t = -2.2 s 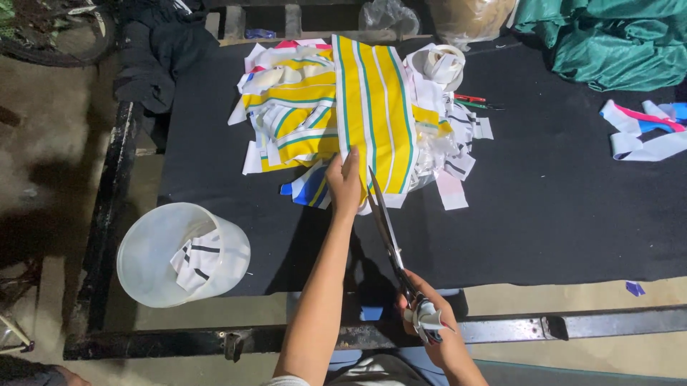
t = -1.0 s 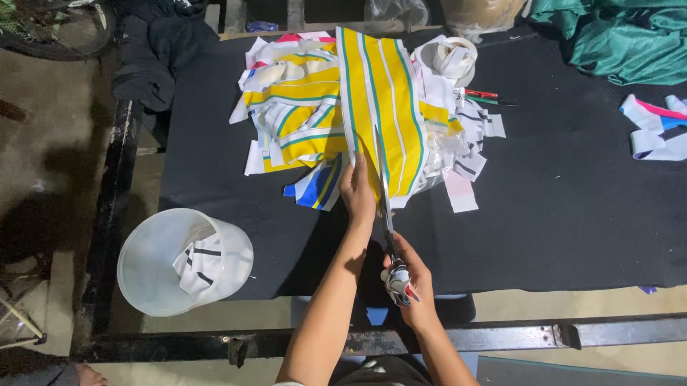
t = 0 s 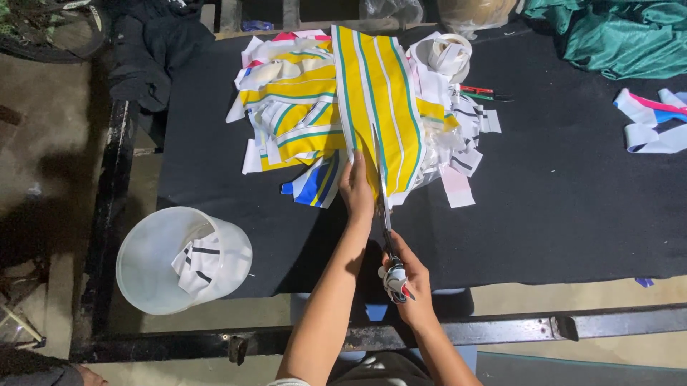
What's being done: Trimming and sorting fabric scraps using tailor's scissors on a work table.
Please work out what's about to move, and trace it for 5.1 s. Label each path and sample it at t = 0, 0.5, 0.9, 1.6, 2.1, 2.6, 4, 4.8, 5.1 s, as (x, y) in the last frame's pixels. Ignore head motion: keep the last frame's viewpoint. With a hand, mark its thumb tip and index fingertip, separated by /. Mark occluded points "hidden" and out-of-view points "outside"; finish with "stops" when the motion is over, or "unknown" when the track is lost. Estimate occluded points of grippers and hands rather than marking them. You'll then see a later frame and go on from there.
large tailor's scissors: (388, 228) (387, 230) (387, 230) (388, 231) (388, 233) (392, 237) (476, 174) stops
yellow fabric panel with green and white stripes: (378, 108) (377, 110) (378, 110) (377, 110) (377, 111) (380, 111) (380, 108) (392, 129) (391, 136)
left hand: (360, 158)/(362, 149) (359, 159)/(362, 150) (360, 159)/(362, 150) (358, 160)/(360, 153) (359, 160)/(361, 153) (357, 158)/(361, 153) (384, 163)/(363, 144) (387, 148)/(366, 146) (376, 173)/(368, 170)
right hand: (388, 264)/(391, 233) (387, 265)/(392, 234) (387, 263)/(393, 234) (389, 267)/(394, 236) (389, 267)/(393, 237) (429, 272)/(390, 254) (405, 184)/(419, 169) (439, 181)/(429, 177) (417, 183)/(414, 182)

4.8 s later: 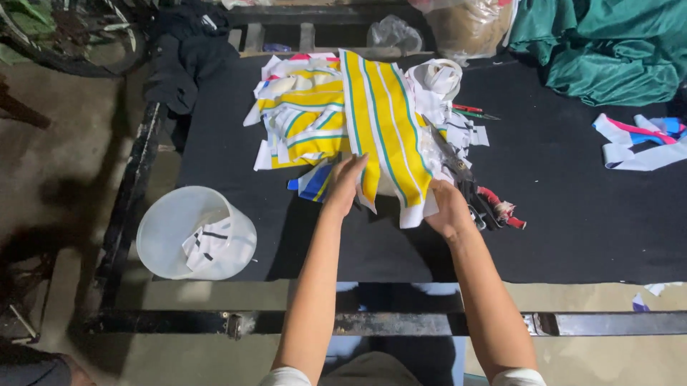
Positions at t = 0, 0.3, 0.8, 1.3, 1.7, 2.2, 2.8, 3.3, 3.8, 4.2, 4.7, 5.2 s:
yellow fabric panel with green and white stripes: (386, 131) (385, 136) (388, 137) (387, 134) (386, 132) (382, 131) (382, 133) (392, 152) (394, 105) (413, 36) (373, 136) (374, 134)
left hand: (380, 141)/(364, 146) (371, 168)/(365, 168) (364, 161)/(364, 167) (372, 166)/(369, 169) (374, 164)/(370, 170) (372, 165)/(368, 164) (385, 162)/(374, 177) (390, 200)/(389, 196) (390, 42)/(387, 59) (370, 37)/(374, 55) (378, 167)/(371, 169) (383, 179)/(378, 183)
right hand: (428, 179)/(419, 177) (406, 174)/(405, 178) (400, 177)/(414, 179) (393, 183)/(407, 182) (393, 181)/(401, 181) (399, 182)/(401, 180) (417, 182)/(410, 183) (428, 212)/(422, 213) (447, 46)/(437, 39) (463, 62)/(447, 49) (420, 175)/(419, 179) (422, 190)/(421, 191)

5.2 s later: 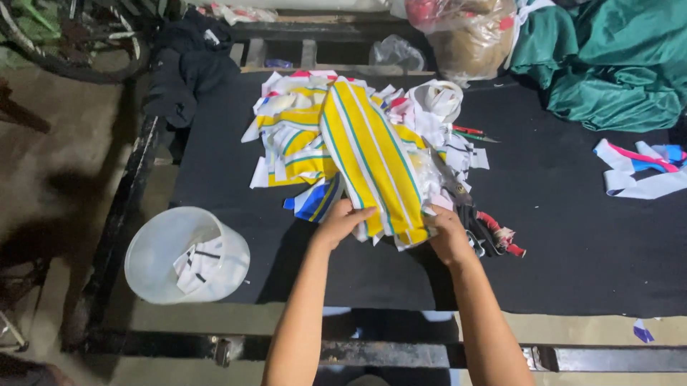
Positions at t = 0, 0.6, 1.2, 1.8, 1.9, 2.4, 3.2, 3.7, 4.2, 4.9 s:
large tailor's scissors: (463, 200) (463, 200) (463, 200) (463, 200) (463, 200) (464, 200) (463, 206) (454, 202) (445, 232) (406, 278)
yellow fabric panel with green and white stripes: (374, 161) (375, 161) (402, 128) (385, 150) (384, 151) (380, 151) (378, 150) (377, 150) (374, 151) (373, 145)
left hand: (381, 207)/(376, 209) (362, 106)/(358, 130) (378, 114)/(378, 126) (382, 186)/(379, 177) (378, 179)/(375, 182) (379, 180)/(374, 192) (371, 169)/(370, 184) (364, 174)/(361, 195) (361, 175)/(361, 188) (359, 176)/(362, 179)
right hand: (421, 220)/(420, 221) (431, 92)/(416, 90) (443, 125)/(433, 121) (423, 195)/(421, 193) (423, 197)/(422, 195) (470, 222)/(483, 223) (463, 235)/(471, 211) (463, 233)/(460, 206) (443, 261)/(444, 266) (417, 305)/(410, 310)

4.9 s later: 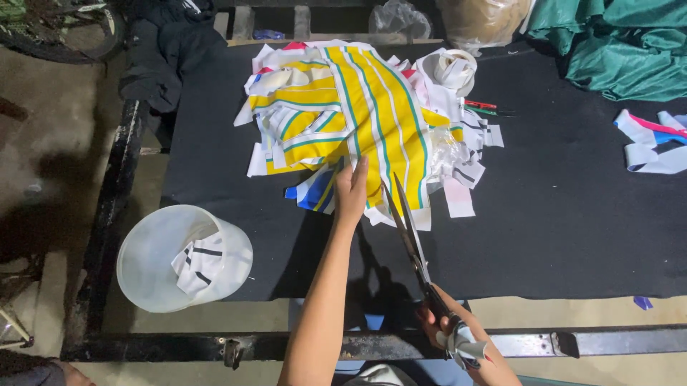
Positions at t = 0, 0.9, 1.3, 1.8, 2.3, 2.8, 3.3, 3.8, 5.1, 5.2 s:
large tailor's scissors: (421, 269) (408, 243) (405, 232) stops
left hand: (368, 162)/(370, 165) (374, 168)/(380, 166) (378, 170)/(384, 176) (379, 174)/(385, 172) (378, 175)/(384, 173) (373, 171)/(367, 163) (371, 170)/(366, 164) (381, 175)/(376, 171) (374, 171)/(372, 168) (377, 175)/(373, 169)
right hand: (433, 297)/(425, 303) (419, 288)/(410, 250) (433, 277)/(401, 235) (421, 273)/(405, 236) (415, 274)/(407, 237) (413, 267)/(405, 239) (408, 268)/(402, 241) (409, 269)/(402, 237) (407, 272)/(404, 237) (411, 277)/(402, 238)

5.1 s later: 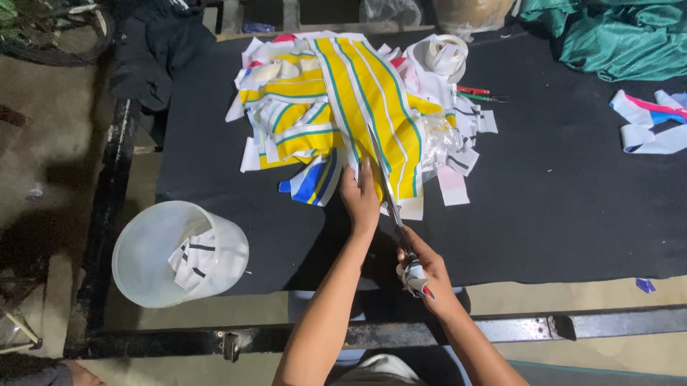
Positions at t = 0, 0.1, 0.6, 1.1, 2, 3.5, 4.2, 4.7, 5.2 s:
large tailor's scissors: (398, 223) (399, 223) (399, 224) (399, 223) (399, 223) (473, 230) (486, 184) (498, 191) (498, 191)
yellow fabric panel with green and white stripes: (374, 113) (373, 113) (373, 113) (371, 113) (371, 113) (371, 122) (371, 127) (378, 128) (395, 115)
left hand: (366, 161)/(365, 159) (369, 165)/(365, 159) (368, 166)/(364, 161) (369, 166)/(364, 161) (371, 167)/(366, 162) (353, 158)/(356, 159) (362, 207)/(351, 223) (346, 208)/(352, 204) (322, 55)/(343, 40)
right hand: (402, 260)/(398, 226) (405, 265)/(396, 227) (406, 261)/(398, 228) (411, 264)/(397, 227) (406, 263)/(399, 228) (504, 285)/(484, 238) (475, 214)/(475, 183) (426, 201)/(427, 196) (470, 53)/(465, 31)

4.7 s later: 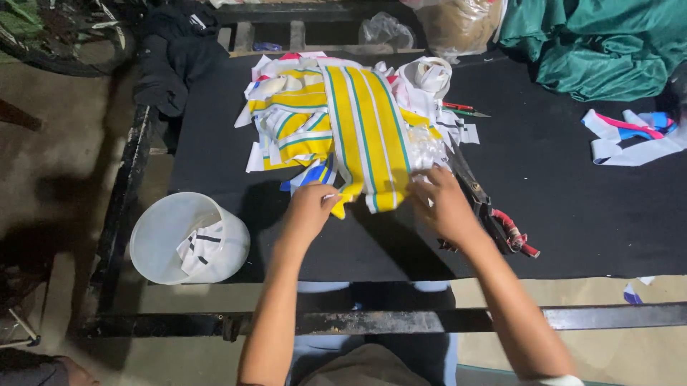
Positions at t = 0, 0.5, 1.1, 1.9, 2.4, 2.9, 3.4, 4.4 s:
yellow fabric panel with green and white stripes: (367, 134) (380, 122) (373, 123) (373, 129) (369, 130) (369, 129) (370, 140) (374, 142)
left hand: (338, 203)/(343, 199) (320, 71)/(337, 59) (354, 171)/(353, 156) (358, 160)/(355, 163) (346, 154)/(345, 158) (361, 156)/(347, 142) (360, 160)/(348, 145) (370, 170)/(361, 152)
right hand: (408, 198)/(408, 194) (442, 73)/(437, 56) (434, 160)/(429, 148) (422, 167)/(416, 188) (391, 193)/(391, 200) (401, 189)/(404, 183) (389, 194)/(384, 196) (398, 192)/(398, 195)

